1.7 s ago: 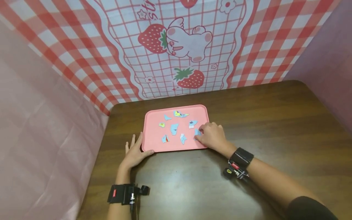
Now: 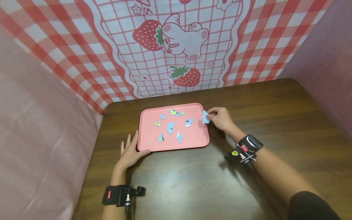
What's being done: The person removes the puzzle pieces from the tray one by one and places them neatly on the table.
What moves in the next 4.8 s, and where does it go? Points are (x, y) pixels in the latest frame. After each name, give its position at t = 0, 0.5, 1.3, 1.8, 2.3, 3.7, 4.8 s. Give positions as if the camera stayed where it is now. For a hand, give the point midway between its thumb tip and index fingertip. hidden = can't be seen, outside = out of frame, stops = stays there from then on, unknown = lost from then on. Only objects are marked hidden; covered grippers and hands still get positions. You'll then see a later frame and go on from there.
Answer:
plain light blue puzzle piece: (206, 117) (213, 109) stops
right hand: (210, 114) (218, 106) (217, 106) (216, 107) (217, 108) (218, 106) (191, 120)

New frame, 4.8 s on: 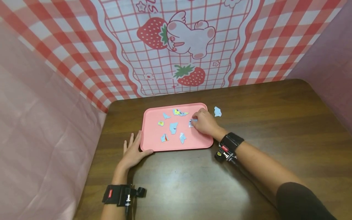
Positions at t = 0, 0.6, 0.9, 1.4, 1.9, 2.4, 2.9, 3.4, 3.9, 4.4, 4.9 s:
blue and white puzzle piece with dark mark: (191, 123) (192, 123) (192, 123) (192, 122) (200, 117) (212, 111) (224, 109) (226, 110) stops
right hand: (195, 121) (195, 121) (195, 121) (197, 118) (205, 113) (216, 107) (228, 105) (231, 107) (232, 106) (233, 107) (234, 103)

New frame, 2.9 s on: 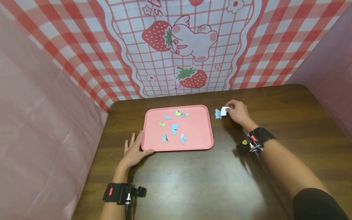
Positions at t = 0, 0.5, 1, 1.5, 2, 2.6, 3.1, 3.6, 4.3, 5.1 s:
narrow blue puzzle piece with white tip: (183, 139) (183, 139) (183, 139) (183, 139) (183, 139) (183, 139) (183, 139) (183, 138) (184, 137) (210, 120)
right hand: (229, 107) (231, 109) (233, 108) (234, 110) (235, 105) (206, 114) (186, 136) (185, 137) (187, 133) (213, 116)

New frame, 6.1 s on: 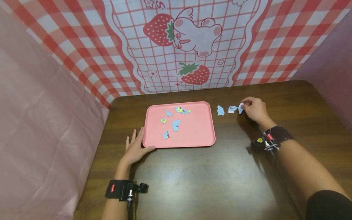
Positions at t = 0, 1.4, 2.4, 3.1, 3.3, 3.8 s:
right hand: (244, 104) (248, 104) (219, 104) (184, 122) (175, 129) (171, 133)

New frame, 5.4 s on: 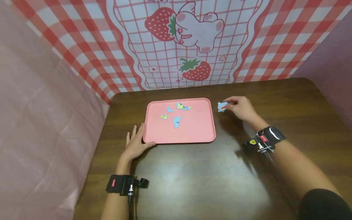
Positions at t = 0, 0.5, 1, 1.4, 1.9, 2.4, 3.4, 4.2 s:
blue puzzle piece with red stripe: (224, 106) (242, 103) (253, 103) (255, 104) (254, 105) (255, 106) stops
right hand: (227, 104) (244, 101) (255, 100) (258, 102) (259, 102) (255, 99) (190, 116) (181, 124)

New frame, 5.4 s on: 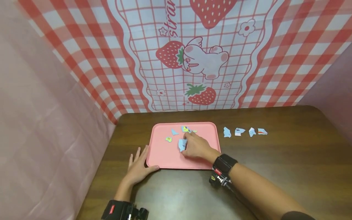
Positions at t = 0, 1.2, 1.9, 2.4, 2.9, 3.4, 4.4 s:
large blue puzzle piece with dark dot: (182, 145) (190, 138) (224, 140) (230, 146) (228, 143) (227, 139) (227, 139)
right hand: (187, 145) (195, 137) (229, 137) (236, 143) (235, 140) (227, 131) (189, 124)

